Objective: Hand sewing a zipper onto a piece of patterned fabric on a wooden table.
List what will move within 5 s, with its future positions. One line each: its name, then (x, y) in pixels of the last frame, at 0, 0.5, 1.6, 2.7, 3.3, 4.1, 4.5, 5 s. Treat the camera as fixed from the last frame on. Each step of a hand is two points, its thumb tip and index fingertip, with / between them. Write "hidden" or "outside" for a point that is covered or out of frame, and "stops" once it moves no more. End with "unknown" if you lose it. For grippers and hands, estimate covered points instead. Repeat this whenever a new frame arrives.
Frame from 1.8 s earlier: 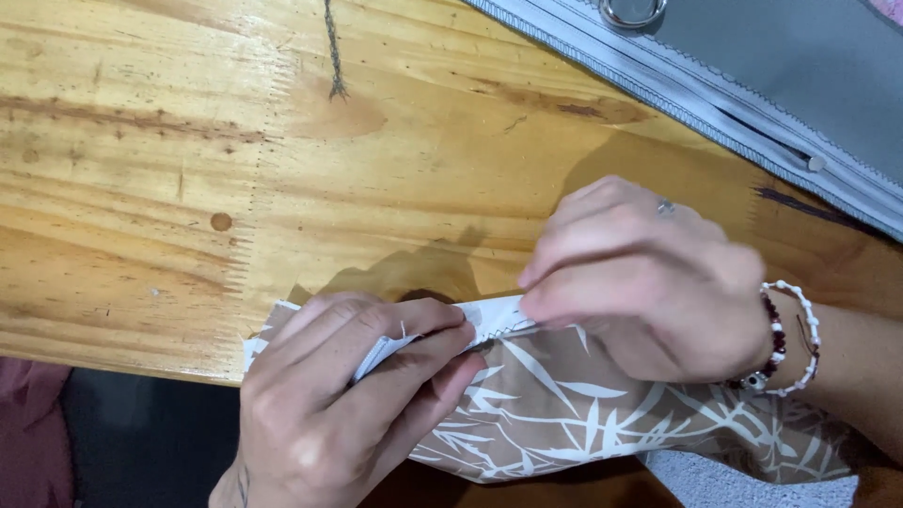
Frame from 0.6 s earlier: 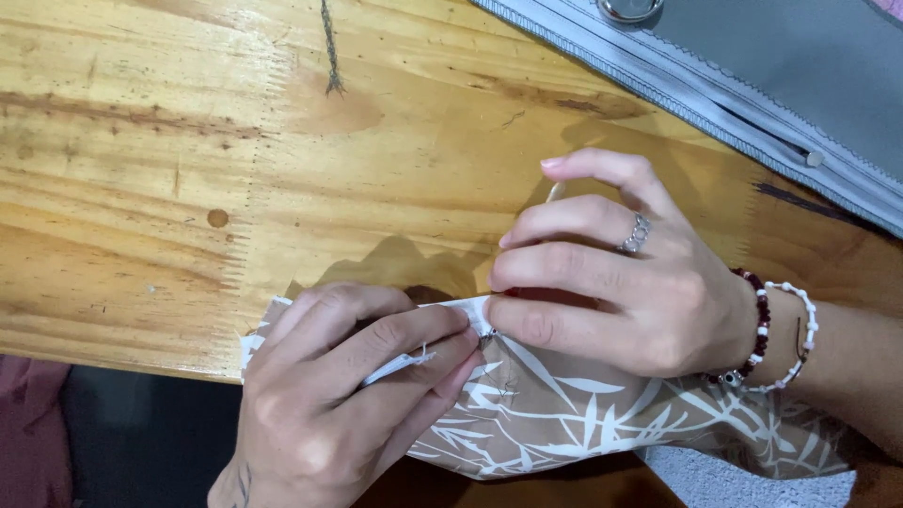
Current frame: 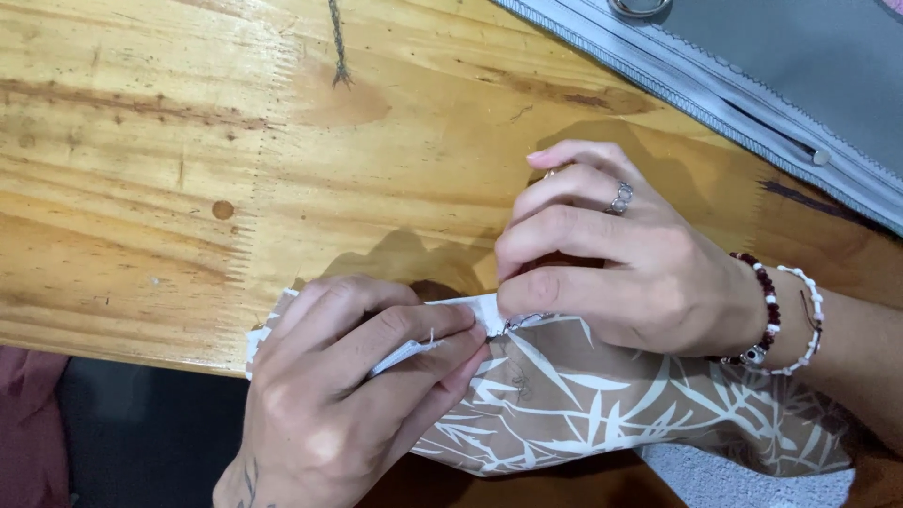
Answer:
tan leaf-patterned fabric with zipper: (567, 392) (568, 399) (573, 405) (575, 407) (574, 406) (574, 409) (577, 408) (563, 403)
red seam ripper with clear cap: (545, 179) (563, 202) (538, 243) (534, 243) (520, 258) (516, 255) (524, 243) (622, 323)
left hand: (484, 341)/(462, 352) (483, 341)/(463, 346) (484, 345)/(462, 348) (484, 348)/(472, 342) (485, 344)/(469, 344) (484, 347)/(469, 343) (486, 342)/(470, 342) (472, 291)/(475, 288)
right hand: (549, 251)/(506, 308) (503, 297)/(508, 312) (497, 297)/(507, 312) (500, 300)/(504, 314) (488, 317)/(510, 328) (489, 318)/(507, 323) (498, 306)/(501, 314) (566, 305)/(557, 306)

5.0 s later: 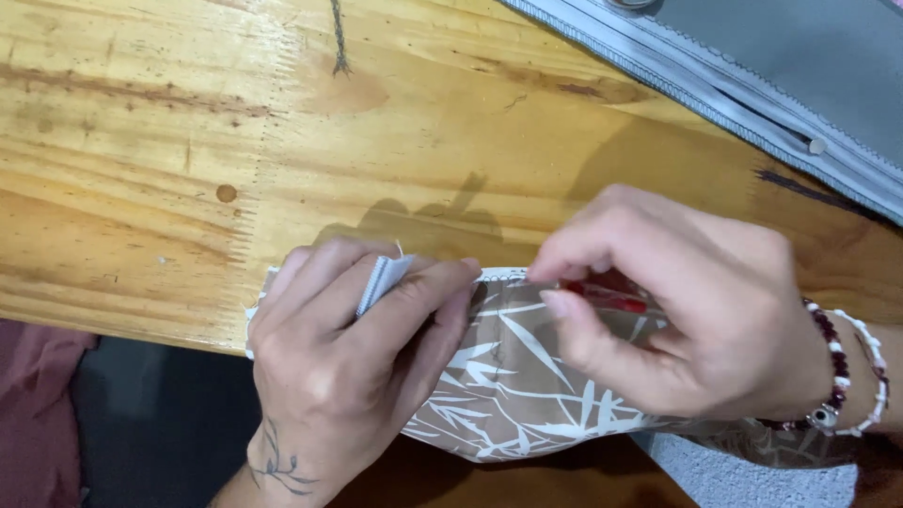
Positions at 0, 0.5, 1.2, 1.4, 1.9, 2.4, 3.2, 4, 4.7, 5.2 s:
tan leaf-patterned fabric with zipper: (550, 378) (546, 385) (550, 382) (549, 383) (556, 378) (570, 368) (569, 376) stops
red seam ripper with clear cap: (607, 298) (576, 307) (568, 307) (568, 307) (564, 300) hidden hidden hidden hidden hidden
left hand: (464, 270)/(467, 267) (473, 289)/(445, 316) stops
right hand: (552, 280)/(545, 283) (528, 292)/(551, 308) (525, 294)/(545, 304) (527, 291)/(546, 303) (515, 289)/(532, 299) (564, 184)/(582, 183) (529, 269)/(546, 295) (527, 274)/(545, 288) (521, 272)/(534, 293) (542, 292)/(533, 269)

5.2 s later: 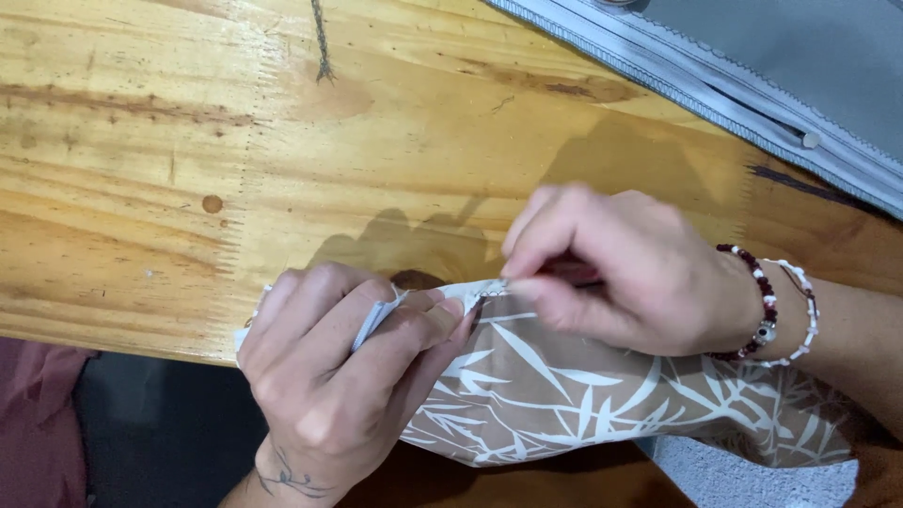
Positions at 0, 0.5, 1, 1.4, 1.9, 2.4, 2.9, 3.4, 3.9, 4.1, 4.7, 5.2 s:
tan leaf-patterned fabric with zipper: (559, 384) (563, 380) (562, 381) (558, 383) (548, 389) (541, 389) (543, 390) (541, 390) (542, 392) (544, 391) (556, 396) (560, 394)
red seam ripper with clear cap: hidden (599, 253) hidden hidden hidden hidden hidden hidden hidden hidden (512, 287) (560, 343)
left hand: (464, 299)/(433, 330) (460, 290)/(429, 325) (445, 282)/(427, 326) (472, 281)/(463, 275) (462, 296)/(453, 337) (463, 305)/(450, 339) (456, 311)/(462, 331) (458, 313)/(464, 333) (463, 303)/(457, 326) (444, 304)/(462, 304) (485, 311)/(460, 321) (469, 294)/(458, 316)
right hand: (530, 297)/(521, 273) (538, 256)/(535, 231) (548, 224)/(535, 217) (552, 257)/(496, 239) (525, 315)/(564, 308) (523, 331)/(568, 319) (520, 317)/(558, 322) (515, 323)/(551, 315) (501, 298)/(521, 298) (491, 319)/(492, 290) (485, 336)/(472, 266) (510, 293)/(493, 276)

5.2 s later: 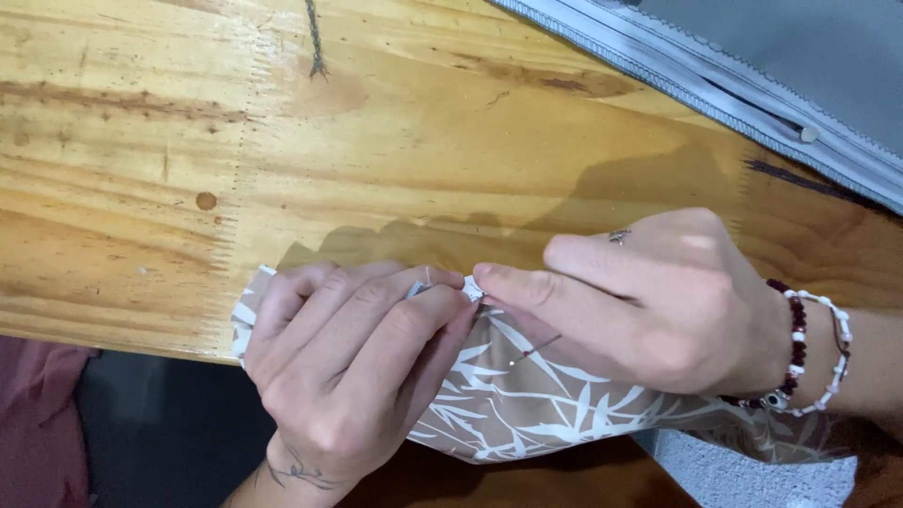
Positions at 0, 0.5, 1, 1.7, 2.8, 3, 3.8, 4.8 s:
tan leaf-patterned fabric with zipper: (553, 389) (558, 399) (522, 485) outside (490, 394) (505, 379) (462, 348) (460, 355)
red seam ripper with clear cap: (553, 339) (559, 342) (528, 317) outside (493, 259) (496, 244) (385, 212) (366, 258)
left hand: (461, 289)/(451, 312) (462, 290)/(450, 293) (400, 407)/(385, 398) (223, 475)/(229, 466) (214, 292)/(180, 277) (343, 378)/(340, 359) (399, 366)/(405, 299) (384, 363)/(388, 302)
right hand: (504, 289)/(486, 271) (496, 324)/(503, 284) (444, 341)/(446, 328) outside (440, 310)/(461, 302) (447, 299)/(460, 271) (388, 232)/(363, 240) (384, 197)/(379, 243)

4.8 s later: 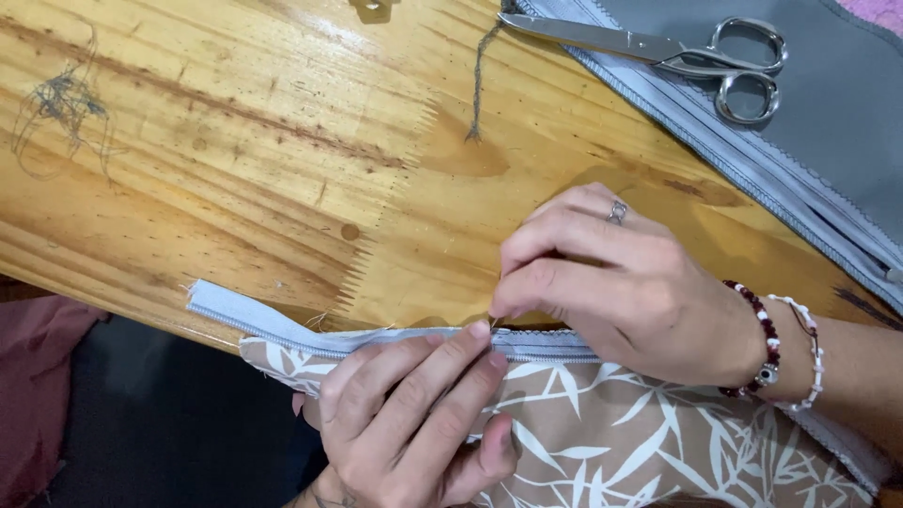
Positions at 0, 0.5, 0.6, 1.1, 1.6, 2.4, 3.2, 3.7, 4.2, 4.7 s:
tan leaf-patterned fabric with zipper: (578, 430) (591, 439) (593, 441) (589, 451) (594, 448) (590, 439) (602, 449) stops
red seam ripper with clear cap: (497, 317) (556, 269) (560, 303) (572, 303) (586, 303) (532, 297) (511, 328) (522, 321) (551, 339) (548, 284)
left hand: (506, 424)/(501, 359) (513, 413)/(470, 379) (512, 419)/(445, 381) (518, 415)/(464, 370) (515, 415)/(505, 353) stops
right hand: (530, 268)/(506, 304) (544, 286)/(529, 279) (504, 356)/(492, 288) (501, 288)/(494, 307) (578, 320)/(544, 305) (536, 307)/(515, 309) (525, 314)/(521, 309) (527, 308)/(527, 304) (553, 295)/(553, 330) (537, 288)/(528, 310)

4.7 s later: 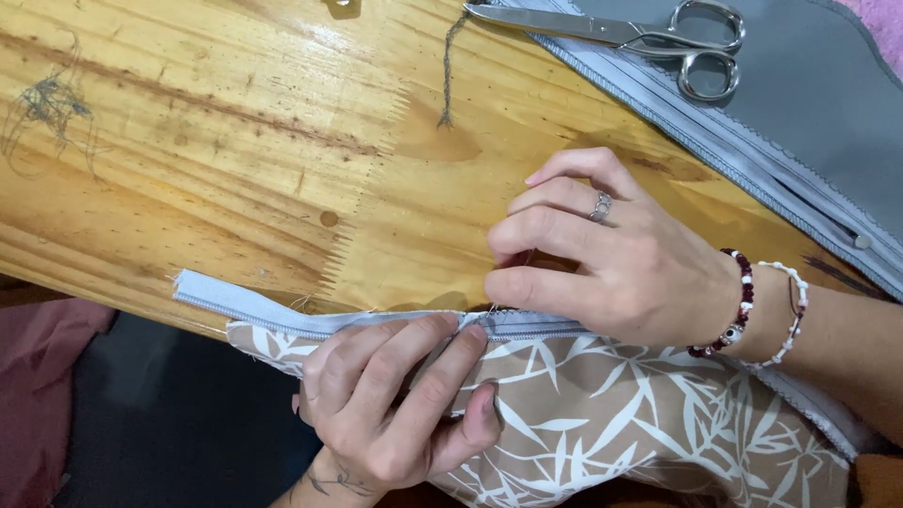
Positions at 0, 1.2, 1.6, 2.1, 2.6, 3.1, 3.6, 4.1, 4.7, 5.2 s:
red seam ripper with clear cap: (518, 260) (530, 322) (531, 238) (535, 247) (548, 271) (560, 293) (572, 316) (570, 312) (550, 309) (591, 216)
right hand: (506, 263)/(500, 286) (508, 276)/(520, 311) (513, 251)/(507, 273) (518, 249)/(515, 269) (559, 302)/(544, 283) (534, 322)/(540, 317) (536, 310)/(545, 316) (530, 314)/(537, 316) (515, 317)/(522, 311) (558, 234)/(538, 182)

